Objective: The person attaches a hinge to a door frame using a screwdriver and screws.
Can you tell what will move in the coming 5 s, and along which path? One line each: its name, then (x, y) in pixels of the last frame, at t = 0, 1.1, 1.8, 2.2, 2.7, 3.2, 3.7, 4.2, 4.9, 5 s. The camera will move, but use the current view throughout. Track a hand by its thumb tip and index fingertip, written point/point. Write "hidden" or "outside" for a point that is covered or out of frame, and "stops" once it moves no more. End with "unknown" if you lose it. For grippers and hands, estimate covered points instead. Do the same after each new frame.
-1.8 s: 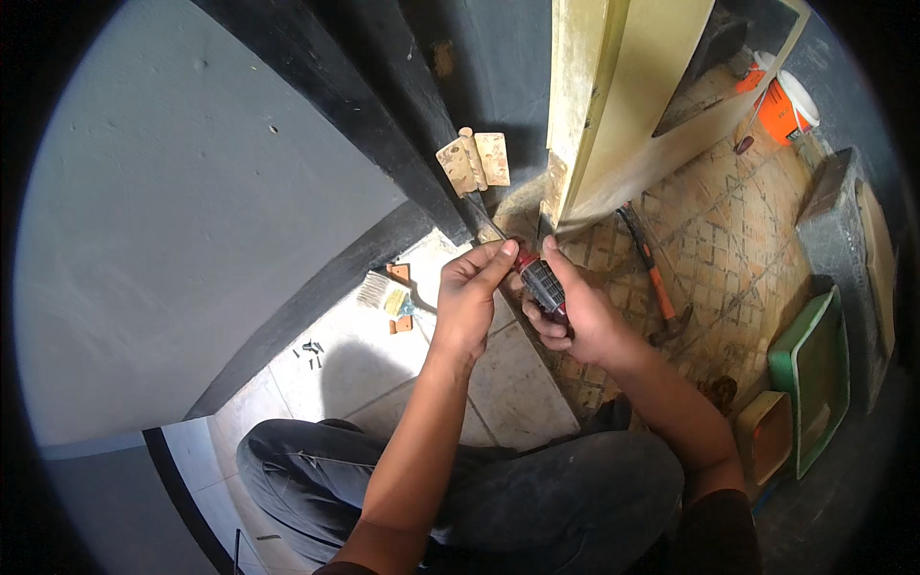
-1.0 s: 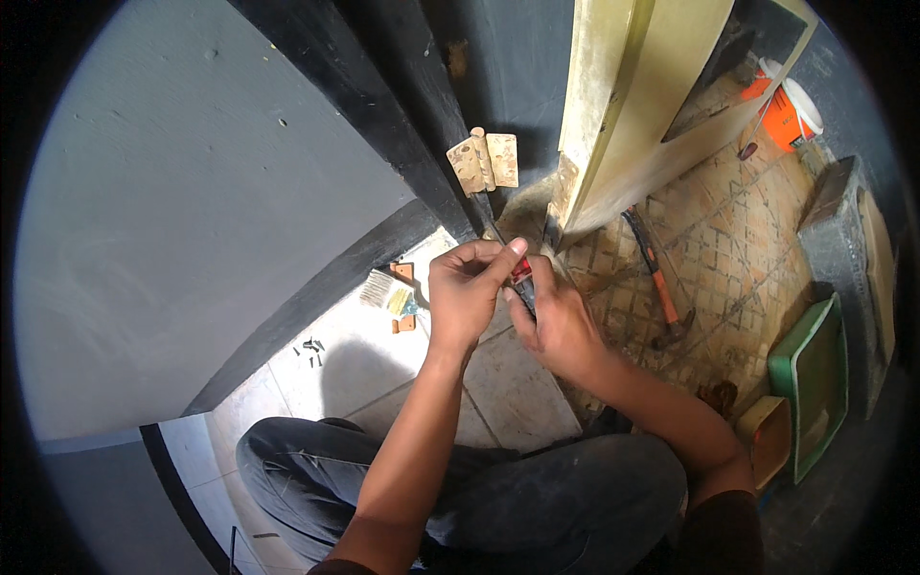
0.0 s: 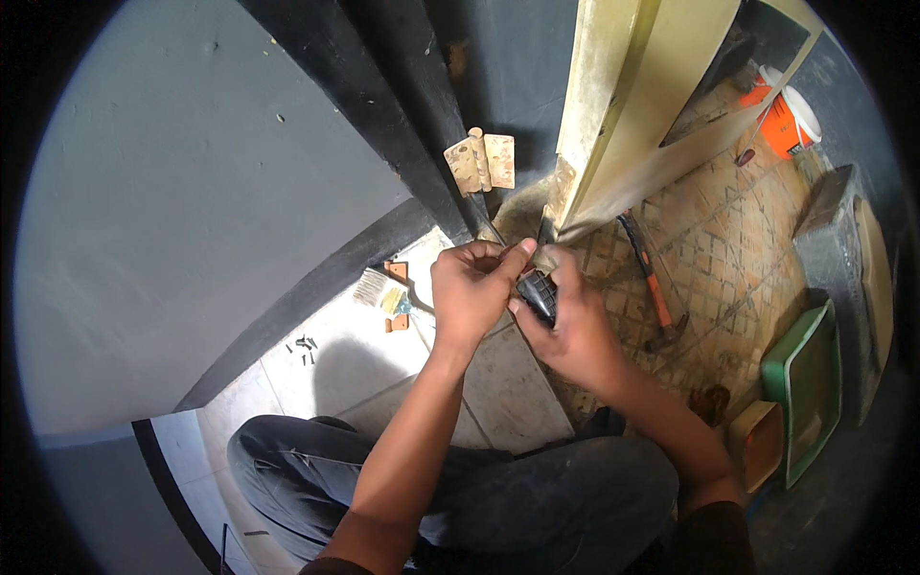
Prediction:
red and black screwdriver: (528, 276) (517, 265) (514, 277) (519, 273) (522, 268) (507, 260) (509, 260) (549, 253) (534, 234) (534, 235)
left hand: (524, 241)/(518, 263) (512, 236)/(531, 252) (520, 252)/(522, 264) (516, 242)/(511, 263) (521, 243)/(518, 265) (496, 235)/(515, 249) (502, 228)/(513, 252) (523, 217)/(546, 228) (497, 192)/(524, 193) (497, 192)/(524, 193)
right hand: (519, 289)/(537, 261) (529, 262)/(515, 293) (537, 257)/(508, 300) (500, 287)/(505, 285) (509, 305)/(534, 272) (524, 252)/(502, 286) (533, 252)/(505, 288) (545, 295)/(567, 251) (530, 279)/(552, 229) (530, 278)/(552, 228)

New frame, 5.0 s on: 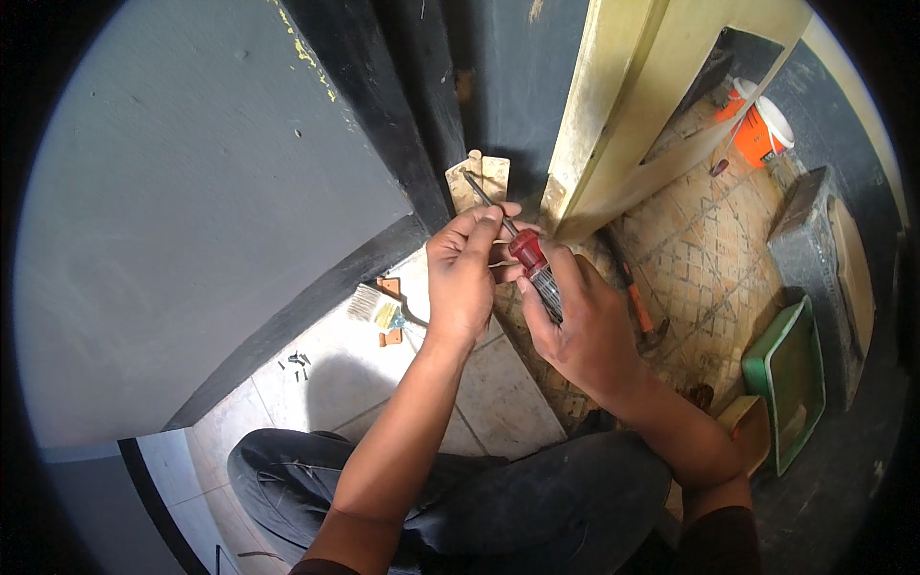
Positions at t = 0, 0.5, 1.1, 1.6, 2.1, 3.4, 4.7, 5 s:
red and black screwdriver: (526, 250) (525, 247) (527, 240) (526, 227) (531, 228) (512, 239) (505, 234) (508, 246)
left hand: (491, 211)/(515, 211) (490, 208)/(515, 207) (492, 205)/(520, 198) (497, 193)/(516, 205) (499, 188)/(511, 212) (492, 185)/(494, 216) (488, 179)/(502, 207) (487, 186)/(500, 212)
right hand: (524, 289)/(543, 243) (530, 287)/(541, 239) (550, 274)/(554, 238) (536, 252)/(541, 249) (529, 268)/(546, 244) (515, 248)/(514, 268) (509, 246)/(508, 253) (498, 271)/(511, 269)

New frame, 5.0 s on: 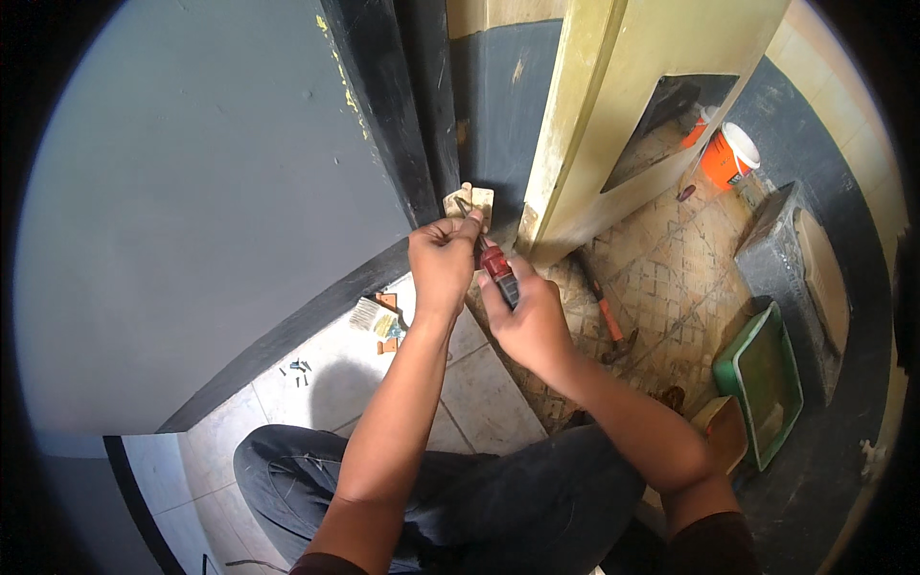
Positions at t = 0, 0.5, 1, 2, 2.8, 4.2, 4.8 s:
red and black screwdriver: (492, 259) (495, 250) (498, 256) (499, 254) (488, 287) stops
left hand: (475, 211)/(485, 232) (475, 207)/(478, 230) (477, 203)/(476, 227) (493, 222)/(496, 237) (478, 264)/(494, 263) (478, 252)/(487, 243) (480, 251)/(487, 248)
right hand: (484, 278)/(494, 277) (481, 275)/(511, 265) (488, 289)/(517, 263) (499, 260)/(497, 273) (485, 300)/(490, 277) (495, 277)/(492, 279) (492, 277)/(493, 292)

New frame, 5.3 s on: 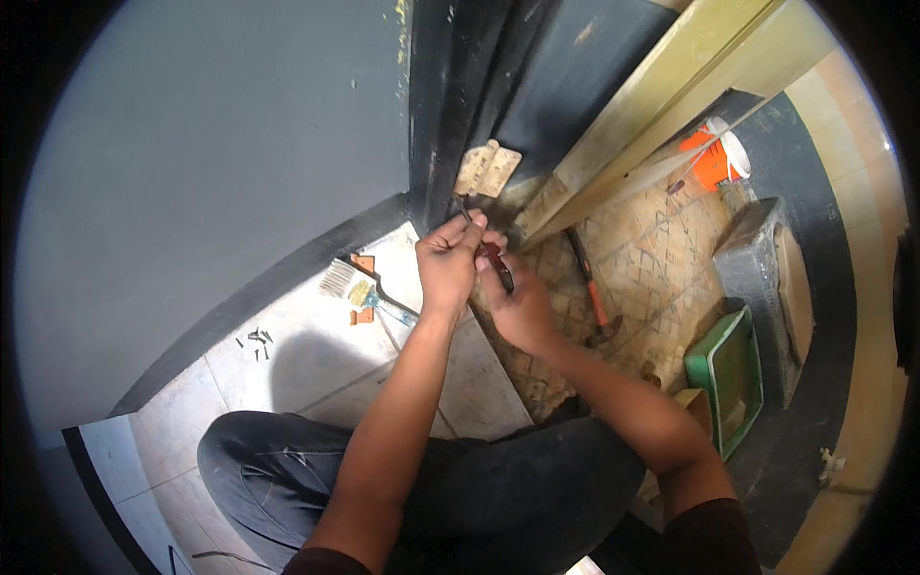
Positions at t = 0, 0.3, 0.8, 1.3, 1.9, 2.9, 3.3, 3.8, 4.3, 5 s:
red and black screwdriver: (487, 252) (485, 245) (486, 247) (534, 265) (534, 321) (447, 305) (401, 315) (404, 316) (393, 312) (489, 256)
small dark screw: hidden hidden hidden hidden hidden (333, 244) (307, 230) (309, 233) (302, 230) (457, 186)
left hand: (478, 215)/(484, 214) (471, 217)/(478, 211) (472, 218)/(478, 219) (418, 326)/(398, 306) (300, 317)/(294, 302) (324, 247)/(332, 236) (285, 229)/(296, 221) (292, 229)/(307, 217) (288, 225)/(304, 210) (451, 181)/(468, 180)
right hand: (481, 261)/(488, 262) (485, 253)/(482, 259) (499, 237)/(485, 267) (533, 277)/(560, 281) (537, 348)/(556, 325) (457, 333)/(471, 293) (410, 346)/(420, 314) (412, 346)/(422, 317) (401, 341)/(408, 313) (494, 282)/(508, 261)

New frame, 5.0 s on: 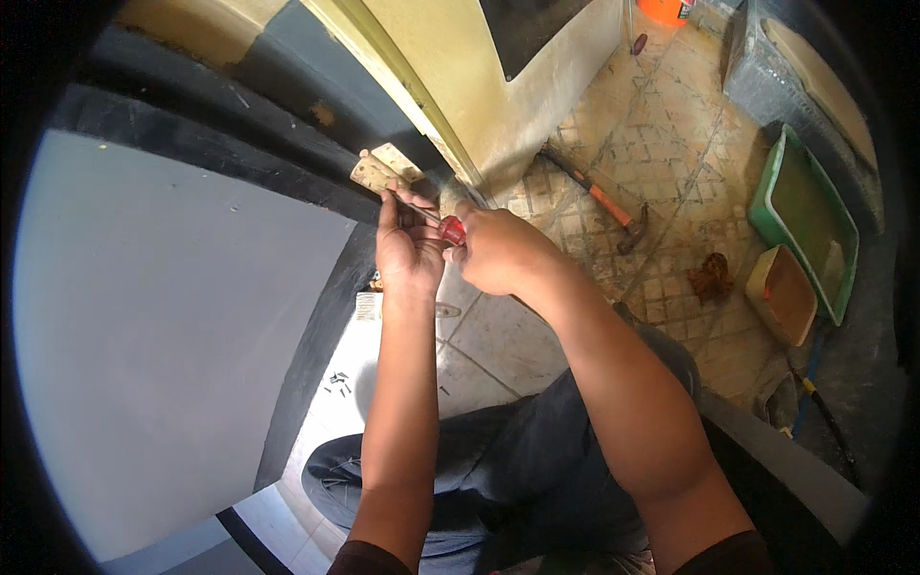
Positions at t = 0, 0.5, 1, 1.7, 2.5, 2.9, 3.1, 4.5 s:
red and black screwdriver: (450, 230) (441, 233) (442, 234) (430, 226) (442, 224) (439, 225) (448, 222) (448, 221)
left hand: (385, 191)/(399, 180) (375, 189)/(386, 182) (376, 189)/(385, 184) (384, 195)/(402, 180) (448, 224)/(460, 216) (426, 220)/(453, 203) (451, 220)/(466, 213) (436, 210)/(453, 206)
right hand: (456, 252)/(467, 225) (442, 254)/(458, 232) (445, 255)/(458, 231) (426, 224)/(437, 235) (459, 215)/(479, 227) (449, 235)/(464, 245) (470, 215)/(483, 236) (464, 213)/(472, 226)

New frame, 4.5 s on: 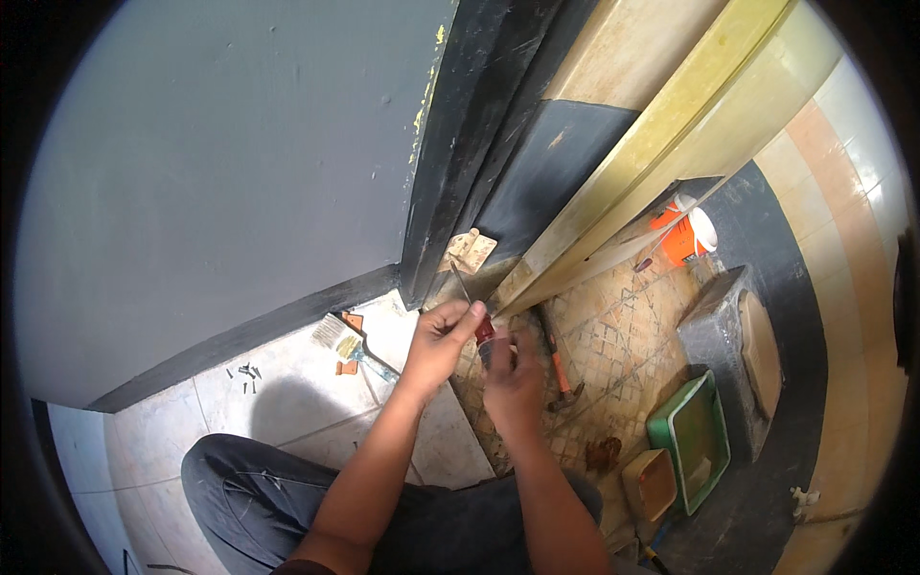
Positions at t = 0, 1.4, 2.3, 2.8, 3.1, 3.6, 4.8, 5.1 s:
right hand: (505, 330)/(494, 339) (514, 324)/(500, 343) (499, 327)/(469, 348) (518, 326)/(488, 342) (488, 334)/(497, 332) (486, 337)/(494, 333) (502, 327)/(490, 339) (497, 329)/(500, 334)

